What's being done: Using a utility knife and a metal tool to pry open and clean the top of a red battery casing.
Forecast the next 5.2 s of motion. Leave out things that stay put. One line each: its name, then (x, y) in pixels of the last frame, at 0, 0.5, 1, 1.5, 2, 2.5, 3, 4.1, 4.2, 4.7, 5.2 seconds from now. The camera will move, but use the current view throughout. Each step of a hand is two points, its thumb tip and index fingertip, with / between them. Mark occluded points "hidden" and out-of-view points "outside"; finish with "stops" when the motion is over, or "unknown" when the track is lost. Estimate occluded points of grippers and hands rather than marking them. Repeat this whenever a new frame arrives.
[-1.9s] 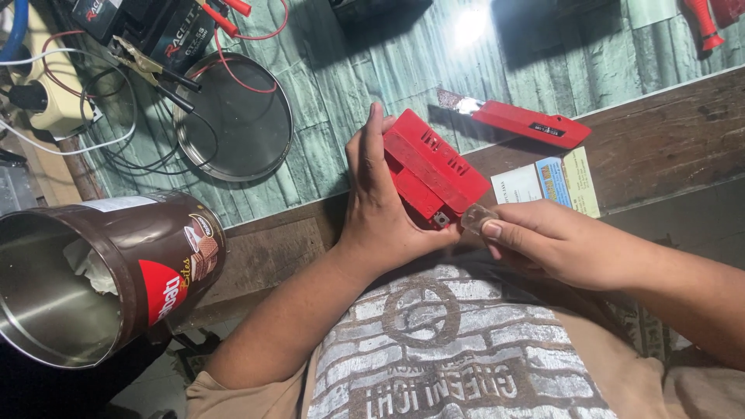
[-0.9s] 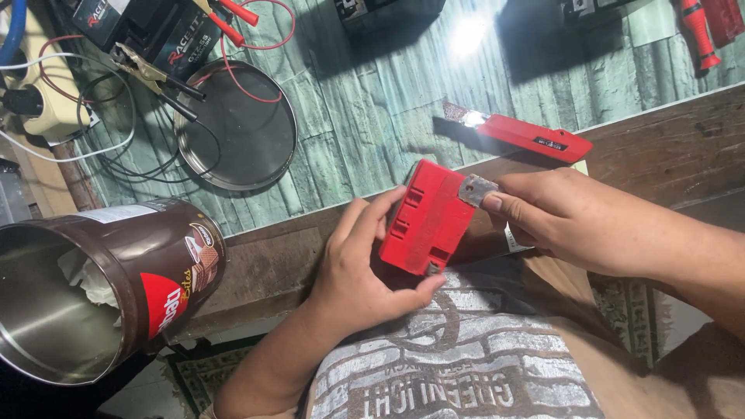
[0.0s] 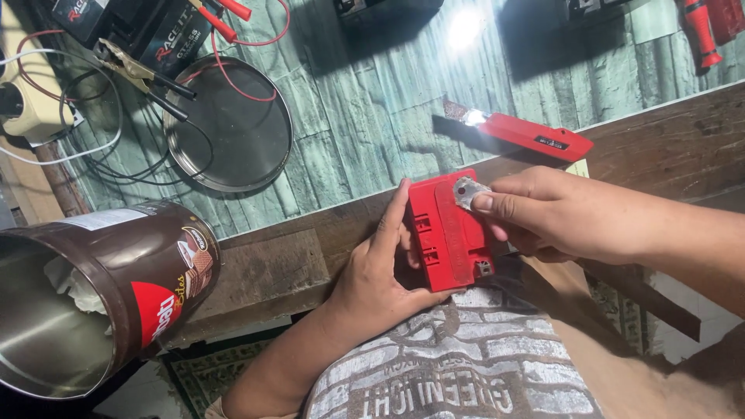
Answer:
long flat metal blade: (474, 194) (473, 190) (468, 182) (468, 190) (468, 193) (472, 213) (473, 212) (475, 228) (474, 229) (472, 228) (482, 236)
right hand: (475, 198)/(509, 244) (481, 198)/(506, 236) (481, 197)/(515, 219) (473, 198)/(511, 233) (472, 193)/(507, 237) (484, 226)/(520, 258) (475, 212)/(509, 257) (481, 232)/(520, 269) (478, 231)/(517, 272) (479, 227)/(515, 274) (492, 246)/(522, 278)

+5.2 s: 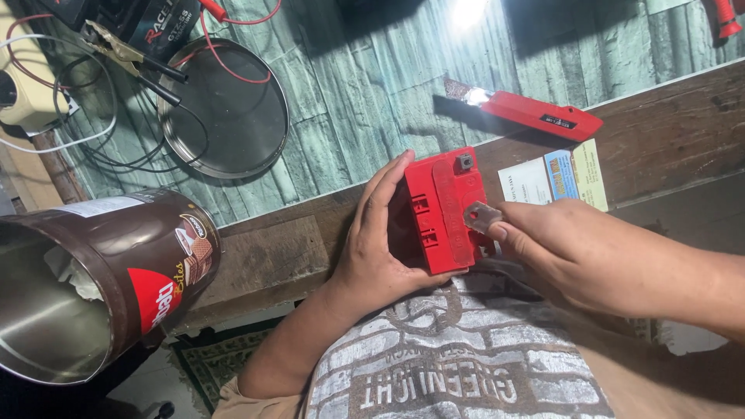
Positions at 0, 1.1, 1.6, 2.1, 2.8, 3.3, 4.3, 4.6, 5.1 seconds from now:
red battery casing: (445, 211) (446, 210) (444, 211) (444, 211) (446, 212) (445, 210) (443, 207) (434, 205) (429, 213)
long flat metal blade: (483, 218) (485, 230) (482, 233) (486, 235) (489, 241) (488, 240) (494, 237) (495, 228) (494, 214)
left hand: (462, 271)/(402, 161) (467, 270)/(403, 160) (465, 271)/(401, 161) (467, 271)/(402, 162) (471, 268)/(399, 163) (472, 269)/(398, 165) (480, 263)/(389, 167) (486, 275)/(369, 164) (420, 249)/(391, 158)
right hand: (494, 228)/(525, 261) (495, 243)/(531, 273) (490, 234)/(520, 274) (498, 243)/(530, 283) (494, 249)/(533, 293) (492, 246)/(526, 289) (495, 246)/(510, 292) (505, 259)/(518, 269) (502, 233)/(517, 276)

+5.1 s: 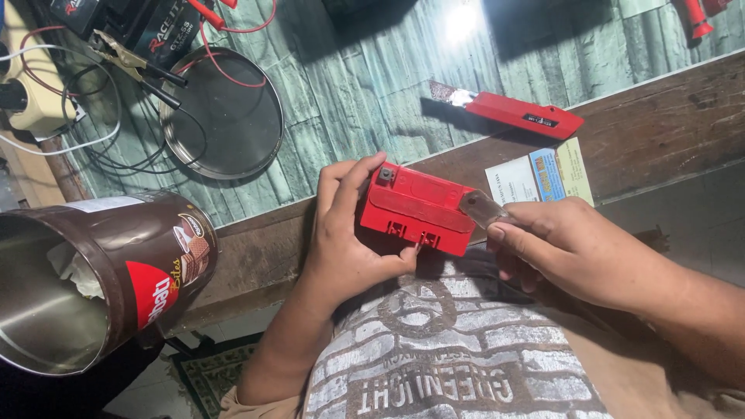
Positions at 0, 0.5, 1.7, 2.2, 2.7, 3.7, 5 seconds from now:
red battery casing: (419, 209) (427, 218) (431, 218) (430, 217) (430, 216) (437, 184) (367, 190)
long flat metal blade: (483, 211) (486, 200) (487, 182) (488, 181) (504, 175) outside (573, 56)
left hand: (412, 245)/(381, 157) (447, 253)/(389, 184) (445, 246)/(397, 190) (447, 248)/(397, 191) (438, 249)/(397, 186) (430, 219)/(426, 169) (443, 183)/(440, 192)
right hand: (491, 229)/(507, 271) (500, 217)/(521, 259) (498, 208)/(524, 241) (491, 207)/(518, 244) (513, 197)/(534, 222) (582, 70)/(586, 29) (573, 77)/(572, 45)

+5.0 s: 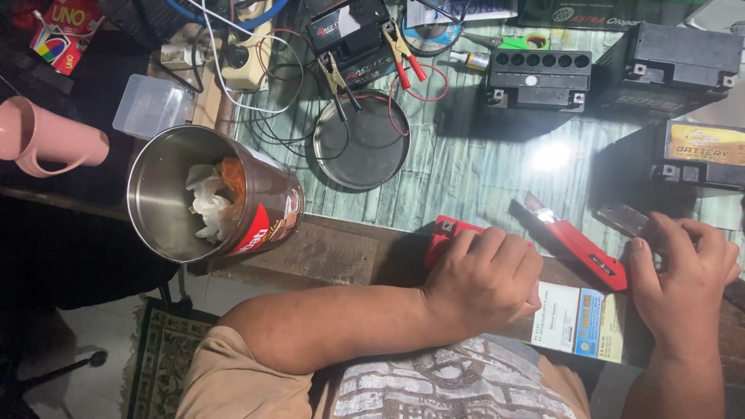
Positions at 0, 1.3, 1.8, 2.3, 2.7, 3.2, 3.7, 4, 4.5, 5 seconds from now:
red battery casing: (452, 244) (453, 238) (452, 239) (456, 228) (452, 225) (474, 252) (469, 256) stops
long flat metal blade: (652, 230) (694, 257) (654, 242) stops
left hand: (515, 270)/(511, 275) (520, 273)/(513, 272) (552, 281)/(521, 272) (526, 258)/(508, 267) (518, 249)/(504, 261) (473, 284)/(459, 207) (478, 296)/(457, 212) (478, 289)/(455, 208) stops
right hand: (641, 246)/(650, 221) (639, 245)/(652, 220) (657, 239)/(673, 214) (562, 284)/(549, 257) (536, 287)/(538, 257) (479, 264)/(503, 270) (500, 247)/(518, 258) stops

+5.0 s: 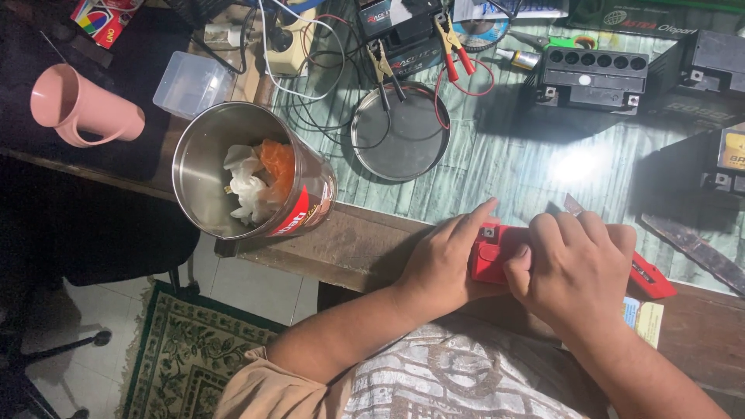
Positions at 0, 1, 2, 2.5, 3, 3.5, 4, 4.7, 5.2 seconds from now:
red battery casing: (501, 255) (536, 250) (526, 262) (527, 283) (537, 264) stops
red utility knife: (640, 269) (638, 248) (635, 291) (602, 315) (617, 315) (619, 310) (625, 315) (624, 330) (627, 337)
left hand: (515, 289)/(493, 202) (611, 305)/(566, 264) (523, 330)/(500, 214) (493, 334)/(529, 233) (543, 325)/(512, 217) stops
right hand: (529, 244)/(550, 256) (668, 284)/(673, 257) (642, 311)/(605, 294) (591, 358)/(581, 297) (617, 367)/(587, 287) (616, 363)/(581, 286) (606, 345)/(571, 281) (617, 380)/(576, 297) (612, 368)/(578, 302)

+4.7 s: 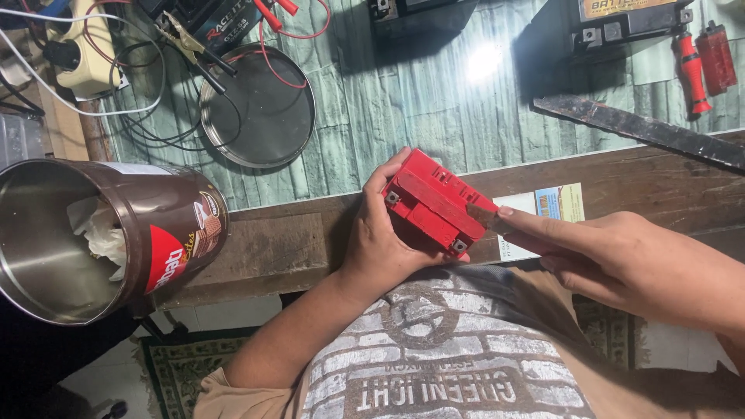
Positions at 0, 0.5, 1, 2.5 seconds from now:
red utility knife: (530, 241) (532, 248) (531, 254) (552, 227)
left hand: (464, 264)/(397, 163) (465, 263)/(399, 163) (470, 261)/(399, 158) (447, 269)/(375, 137)
right hand: (551, 278)/(494, 213) (542, 270)/(498, 217) (540, 282)/(509, 220) (566, 259)/(533, 212)

